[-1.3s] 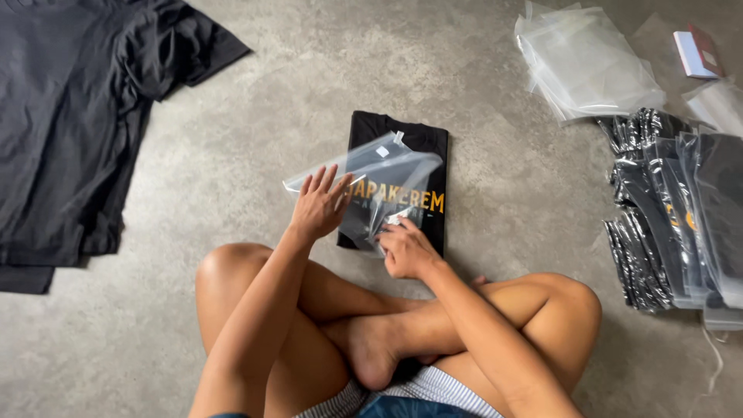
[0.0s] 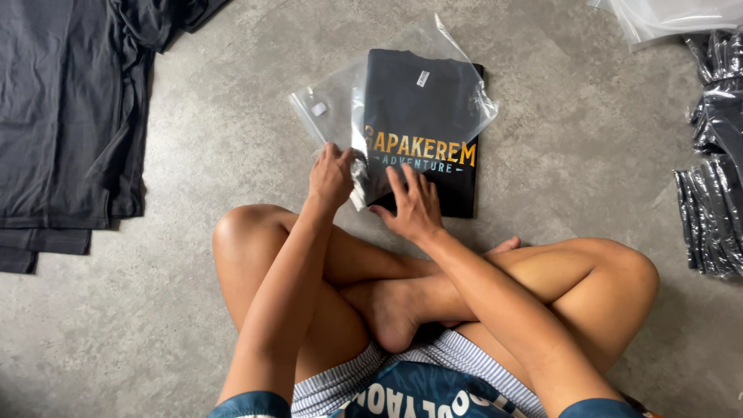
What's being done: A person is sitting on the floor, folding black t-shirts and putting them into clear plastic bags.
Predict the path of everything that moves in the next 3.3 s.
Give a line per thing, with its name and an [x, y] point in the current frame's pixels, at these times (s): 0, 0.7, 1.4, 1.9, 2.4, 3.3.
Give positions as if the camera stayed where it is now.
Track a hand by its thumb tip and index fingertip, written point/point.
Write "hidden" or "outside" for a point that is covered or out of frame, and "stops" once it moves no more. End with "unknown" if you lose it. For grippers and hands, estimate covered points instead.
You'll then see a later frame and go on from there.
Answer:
clear plastic zip bag: [392, 110] [343, 98] [346, 113] [338, 102] [309, 97] [314, 100]
folded black t-shirt with orange lettering: [423, 134] [423, 134] [423, 134] [421, 133] [440, 155] [447, 169]
left hand: [349, 174]/[352, 155] [359, 168]/[357, 165] [336, 136]/[346, 123] [346, 171]/[336, 135] [368, 172]/[347, 145] [435, 208]/[432, 196]
right hand: [374, 212]/[390, 172] [389, 195]/[394, 174] [414, 175]/[410, 182] [455, 169]/[475, 168] [492, 189]/[509, 183] [447, 177]/[444, 178]

